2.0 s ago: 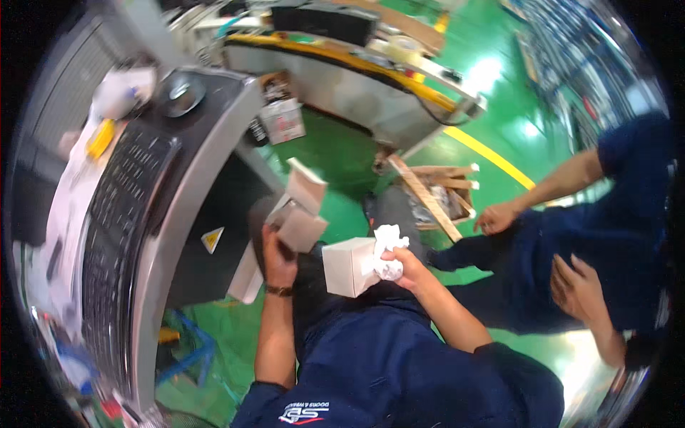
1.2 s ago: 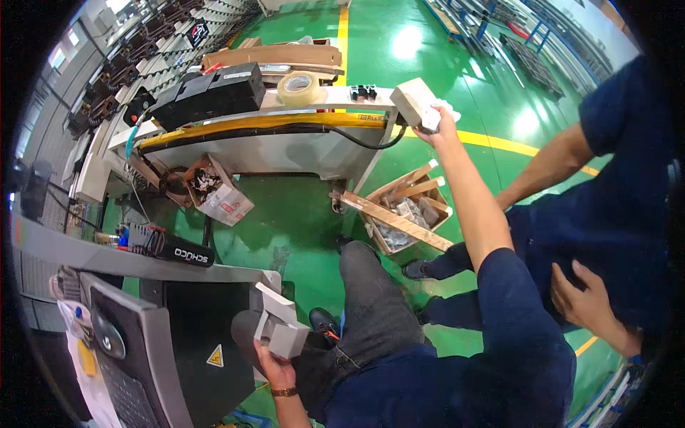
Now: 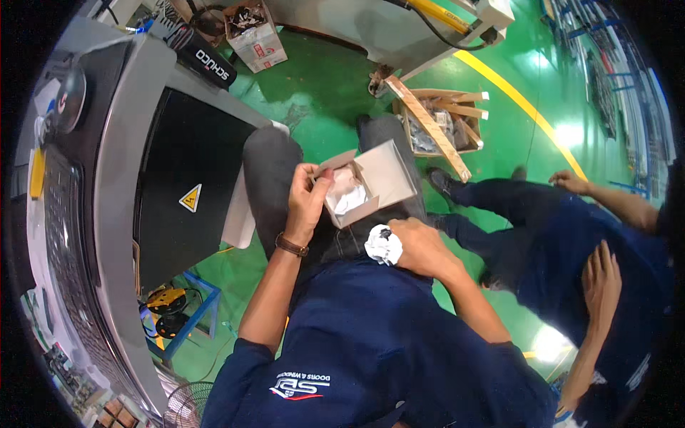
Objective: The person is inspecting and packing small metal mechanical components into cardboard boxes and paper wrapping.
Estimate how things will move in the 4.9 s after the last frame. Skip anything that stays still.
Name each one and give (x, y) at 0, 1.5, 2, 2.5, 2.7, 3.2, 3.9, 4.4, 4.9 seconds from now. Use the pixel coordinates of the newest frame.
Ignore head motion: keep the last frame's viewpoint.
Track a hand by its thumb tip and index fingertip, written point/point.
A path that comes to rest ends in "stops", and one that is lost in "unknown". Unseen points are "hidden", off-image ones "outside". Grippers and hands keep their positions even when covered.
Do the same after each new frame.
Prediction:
small cardboard box with open flaps: (353, 192) (347, 234) (374, 247) (374, 247) (374, 247) (374, 247) (374, 247) (374, 247) hidden
crumpled white paper bundle: (383, 245) (394, 270) stops
white wrapping paper sheet: (346, 193) (372, 195) (341, 222) (322, 217) (340, 221) (339, 242) (363, 281) (387, 276) (359, 242)
left hand: (327, 172)/(320, 169) (321, 205)/(306, 180) (341, 241)/(327, 187) (315, 221)/(293, 192) (324, 224)/(318, 209) (298, 231)/(291, 233) (338, 267)/(343, 234) (344, 237)/(359, 217) (286, 224)/(304, 197)
right hand: (387, 251)/(391, 233) (383, 191)/(392, 199) (364, 202)/(375, 217) (341, 225)/(337, 195) (350, 222)/(346, 202) (368, 245)/(344, 200) (380, 262)/(358, 201) (408, 262)/(393, 194) (428, 300)/(414, 289)

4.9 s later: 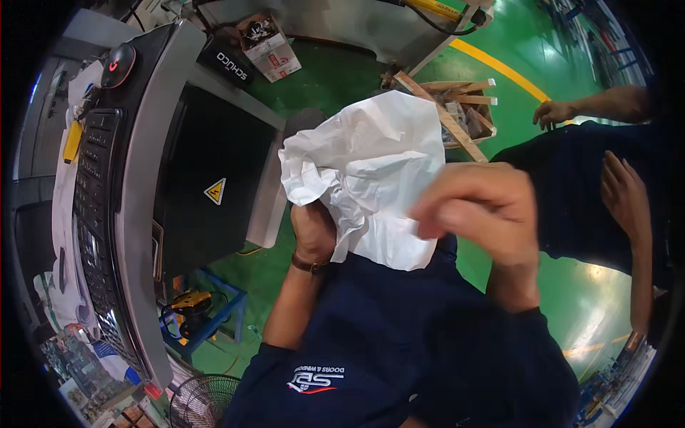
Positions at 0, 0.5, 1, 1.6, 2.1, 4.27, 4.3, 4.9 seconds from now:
white wrapping paper sheet: (366, 179) (362, 175) (367, 164) (371, 171) (364, 177) (367, 182) (367, 182) (362, 186)
black metal roller component: hidden hidden hidden (334, 217) (355, 202) (389, 159) (387, 159) (379, 165)
left hand: (302, 181)/(319, 159) (313, 184)/(337, 168) (301, 175)/(335, 159) (319, 180)/(353, 166) (311, 183)/(345, 164) (313, 182)/(340, 160) stops
right hand: (431, 204)/(417, 200) (339, 216)/(354, 208) (365, 199)/(356, 181) (344, 240)/(328, 206) (379, 187)/(394, 175) (418, 161)/(413, 141) (416, 163)/(411, 142) (395, 180)/(399, 155)

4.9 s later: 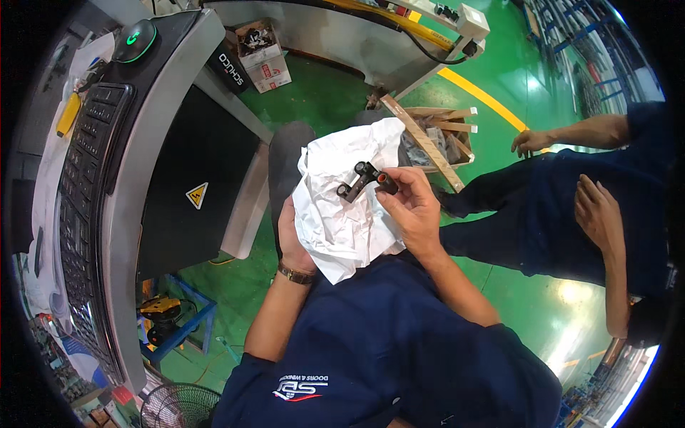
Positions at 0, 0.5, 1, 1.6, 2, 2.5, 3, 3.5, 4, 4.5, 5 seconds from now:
white wrapping paper sheet: (347, 200) (349, 204) (347, 202) (344, 196) (343, 193) (348, 198) (348, 207) (345, 209) (343, 204) (343, 223) (358, 231)
black metal roller component: (365, 181) (388, 203) (389, 201) (412, 176) (424, 176) (365, 200) (358, 203) (356, 199) hidden hidden hidden
left hand: (295, 194)/(325, 174) (301, 193)/(340, 181) (294, 192)/(334, 178) unknown
right hand: (379, 196)/(385, 173) (385, 193)/(389, 176) (385, 191)/(391, 173) (396, 181)/(397, 168) (419, 170)/(424, 152) (385, 196)/(377, 177) (375, 204)/(368, 181) (359, 209)/(352, 184) (381, 176)/(382, 148) (341, 220)/(339, 186) (361, 244)/(353, 199)

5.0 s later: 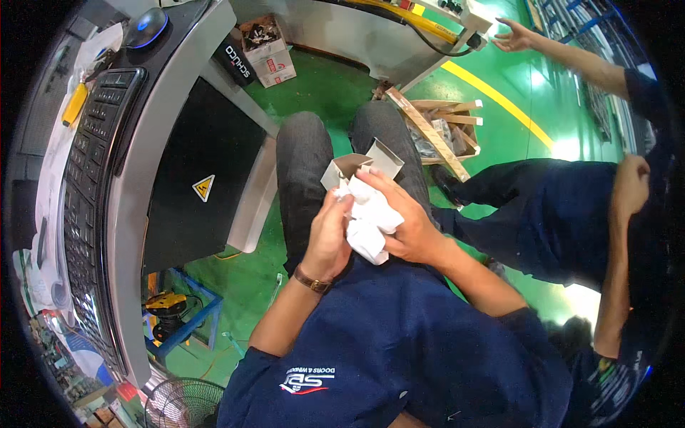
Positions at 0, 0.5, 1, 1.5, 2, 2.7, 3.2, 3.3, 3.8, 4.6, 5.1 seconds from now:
small cardboard box with open flaps: (355, 173) (355, 173) (340, 198) (328, 202) (319, 195) (320, 198) (310, 227) (310, 229) (310, 214) (305, 197) (299, 198)
crumpled white paper bundle: (404, 220) (404, 220) (404, 220) (404, 220) (404, 220) (404, 220) (404, 220) (404, 220) (404, 220) (367, 194) (291, 205)
white wrapping paper sheet: (369, 216) (426, 185) (354, 161) (334, 188) (312, 202) (324, 207) hidden hidden hidden (312, 200) hidden
left hand: (348, 196)/(357, 179) (343, 157)/(336, 133) (312, 171)/(309, 169) (293, 193)/(291, 192) (285, 201)/(281, 198) (301, 213)/(287, 187) (310, 240)/(291, 219) (312, 242)/(292, 221) (325, 227)/(290, 195) (274, 209)/(280, 188) (286, 205)/(280, 186)
right hand: (372, 229)/(365, 182) (427, 178)/(421, 161) (355, 167)/(357, 144) (337, 189)/(347, 166) (330, 218)/(324, 202) (363, 199)/(358, 180) (345, 219)/(329, 205) (346, 220)/(330, 210) (356, 209)/(345, 168) (366, 221)/(365, 192) (306, 209)/(285, 183)

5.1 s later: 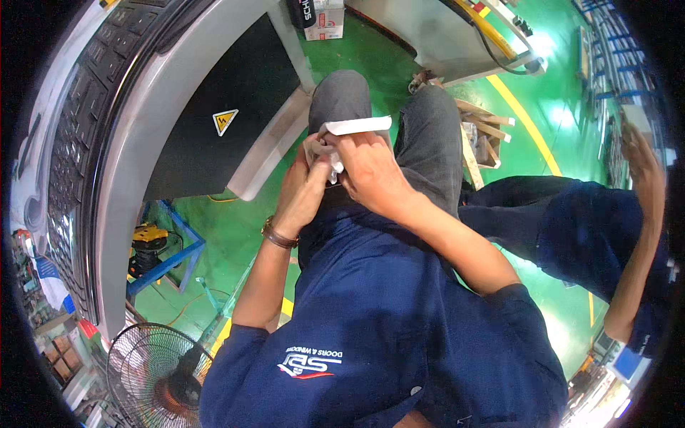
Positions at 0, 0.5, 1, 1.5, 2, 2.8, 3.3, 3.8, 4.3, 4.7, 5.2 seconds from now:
small cardboard box with open flaps: (347, 155) (336, 153) (338, 156) (337, 157) (332, 153) (327, 154) (332, 156) (330, 158) (332, 158) (335, 164) (339, 160)
crumpled white paper bundle: (334, 160) (328, 162) (333, 164) (331, 164) (294, 156) (291, 154) (294, 159) (312, 175) (321, 169) (337, 138) (336, 148)
white wrapping paper sheet: hidden hidden hidden hidden (343, 159) (330, 168) (334, 168) (334, 170) (334, 171) (334, 172) hidden
left hand: (325, 159)/(320, 138) (328, 157)/(313, 140) (332, 157)/(316, 141) (331, 165)/(307, 141) (269, 145)/(284, 137) (265, 146)/(278, 138) (259, 156)/(274, 143) (277, 155)/(286, 137) (290, 144)/(293, 132) (308, 148)/(304, 136) (328, 157)/(312, 138)
right hand: (345, 170)/(333, 135) (347, 170)/(346, 145) (359, 170)/(352, 149) (356, 182)/(349, 156) (335, 171)/(349, 146) (336, 158)/(336, 149) (338, 157)/(337, 150) (344, 165)/(336, 149) (336, 192)/(327, 139) (343, 155)/(332, 137) (339, 148)/(332, 130)

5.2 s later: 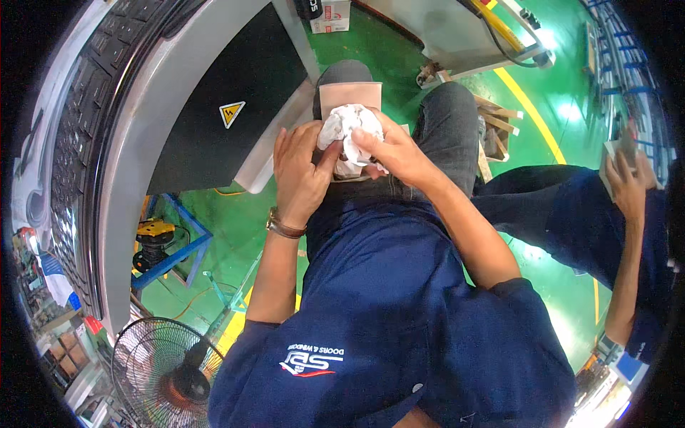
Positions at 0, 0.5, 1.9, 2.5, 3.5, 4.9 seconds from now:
small cardboard box with open flaps: (351, 149) (349, 151) (348, 147) (345, 145) (348, 143) (341, 185)
crumpled white paper bundle: (350, 135) (344, 137) (355, 154) (345, 149) (357, 147) (335, 192)
left hand: (340, 145)/(324, 126) (323, 140)/(312, 130) (336, 156)/(313, 125) (336, 154)/(324, 139) (328, 140)/(327, 134) (342, 198)/(325, 163)
right hand: (352, 136)/(344, 119) (374, 148)/(359, 134) (379, 150)/(362, 137) (348, 164)/(347, 133) (349, 170)/(357, 127) (356, 203)/(354, 192)

